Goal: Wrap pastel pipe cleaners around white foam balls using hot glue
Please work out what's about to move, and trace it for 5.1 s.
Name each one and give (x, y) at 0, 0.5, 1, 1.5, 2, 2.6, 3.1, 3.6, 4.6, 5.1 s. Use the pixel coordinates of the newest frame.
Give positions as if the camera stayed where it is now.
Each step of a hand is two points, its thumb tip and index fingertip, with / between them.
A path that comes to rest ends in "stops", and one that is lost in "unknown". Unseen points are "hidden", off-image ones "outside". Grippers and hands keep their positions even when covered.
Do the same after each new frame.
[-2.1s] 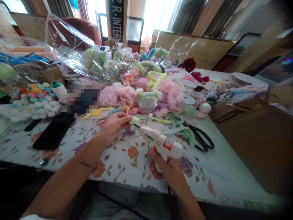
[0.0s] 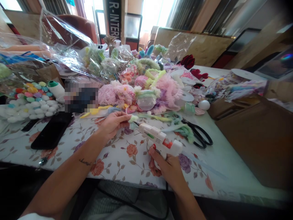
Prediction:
white hot glue gun: (160, 138) (163, 138) (163, 138) (164, 138) (162, 139) (228, 142) (239, 136) (242, 137) stops
left hand: (133, 115)/(128, 116) (133, 115)/(129, 116) (132, 115)/(129, 115) (131, 116)/(128, 116) (131, 115)/(128, 115) (129, 115)/(127, 112) (132, 114)/(127, 114) (130, 109)/(125, 112) (133, 113)/(128, 116) (134, 115)/(128, 118)
right hand: (149, 146)/(152, 160) (150, 146)/(152, 160) (150, 147)/(153, 159) (151, 146)/(152, 157) (150, 146)/(153, 161) (204, 145)/(197, 145) (222, 139)/(227, 145) (160, 130)/(160, 131) (139, 124)/(136, 127) (138, 123)/(137, 123)

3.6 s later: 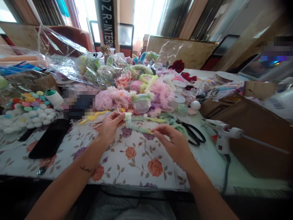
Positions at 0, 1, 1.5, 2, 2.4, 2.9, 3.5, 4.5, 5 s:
pastel green, yellow and blue pipe cleaner: (129, 122) (131, 123) (133, 123) (135, 123) (137, 124) (137, 126) (138, 131) stops
left hand: (127, 113)/(122, 116) (129, 116)/(125, 120) (130, 118)/(125, 121) (133, 120)/(128, 121) (134, 122)/(129, 122) (135, 124)/(130, 124) (139, 126)/(133, 127) (138, 126)/(138, 123) (138, 128)/(136, 126)
right hand: (156, 131)/(155, 132) (136, 127)/(133, 130) (134, 125)/(134, 126) (134, 126)/(139, 128) (134, 126)/(144, 129) (135, 130)/(145, 131) (136, 135)/(141, 133) (138, 124)/(143, 130) (137, 125)/(144, 131)

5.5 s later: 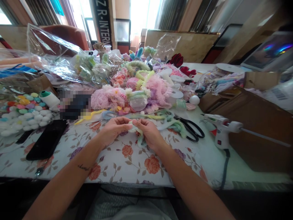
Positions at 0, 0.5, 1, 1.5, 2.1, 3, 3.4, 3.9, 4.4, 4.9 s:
pastel green, yellow and blue pipe cleaner: (134, 128) (131, 126) (132, 125) (133, 124) (133, 125) (133, 123) (133, 123) (133, 121) (136, 124) (139, 118)
left hand: (133, 126)/(132, 123) (131, 122)/(130, 121) (131, 120)/(133, 122) (131, 122)/(134, 120) (132, 122)/(134, 122) (133, 125)/(135, 120) (132, 122)/(135, 121) (129, 119)/(130, 118) (124, 114)/(125, 114) (137, 129)/(132, 122)
right hand: (133, 120)/(139, 129) (133, 120)/(137, 128) (133, 120)/(137, 127) (134, 119)/(136, 124) (133, 120)/(137, 126) (134, 118)/(135, 123) (134, 118)/(136, 123) (130, 124)/(133, 121) (132, 125)/(133, 118) (140, 119)/(138, 110)

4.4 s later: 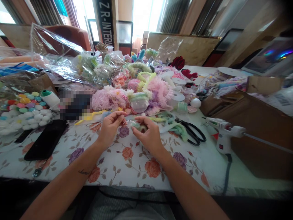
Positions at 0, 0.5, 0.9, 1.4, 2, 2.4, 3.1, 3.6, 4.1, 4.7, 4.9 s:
pastel green, yellow and blue pipe cleaner: (137, 125) (140, 119) (135, 118) (130, 118) (131, 119) (130, 121) (133, 123) (135, 127) (134, 133) (136, 137) (136, 136)
left hand: (126, 115)/(127, 115) (138, 130)/(133, 124) (137, 126)/(133, 117) (128, 116)/(129, 114) (128, 117)/(126, 116) (129, 119)/(129, 116) (132, 124)/(132, 121) (128, 122)/(129, 119) (129, 120)/(130, 118) (139, 132)/(137, 127) (139, 130)/(137, 131)
right hand: (133, 127)/(135, 120) (141, 121)/(140, 111) (136, 125)/(129, 118) (135, 126)/(131, 118) (135, 126)/(131, 124) (133, 126)/(131, 124) (134, 125)/(130, 127) (148, 139)/(142, 143) (150, 129)/(146, 125) (140, 127)/(140, 130) (140, 126)/(140, 130)

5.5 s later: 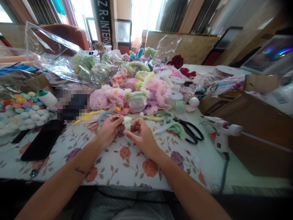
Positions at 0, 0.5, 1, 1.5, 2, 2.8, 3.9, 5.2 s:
left hand: (126, 116)/(122, 118) (130, 121)/(130, 118) (128, 122)/(129, 117) (128, 121)/(127, 115) (129, 123)/(130, 119) (129, 121)/(131, 120) (130, 125)/(133, 121) (126, 120)/(128, 118)
right hand: (125, 130)/(134, 128) (129, 129)/(135, 127) (129, 130)/(134, 127) (133, 129)/(133, 121) (135, 127)/(131, 125) (134, 128)/(132, 128) (133, 126)/(134, 128) (127, 139)/(125, 135)

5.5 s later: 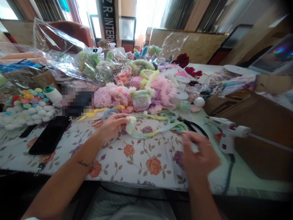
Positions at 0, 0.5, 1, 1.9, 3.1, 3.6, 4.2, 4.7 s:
white hot glue gun: (228, 131) (228, 130) (161, 143) (159, 144) (160, 144) (158, 144) (161, 144) (161, 144)
right hand: (184, 138)/(184, 135) (210, 134)/(226, 143) (151, 151)/(148, 153) (149, 151)/(150, 158) stops

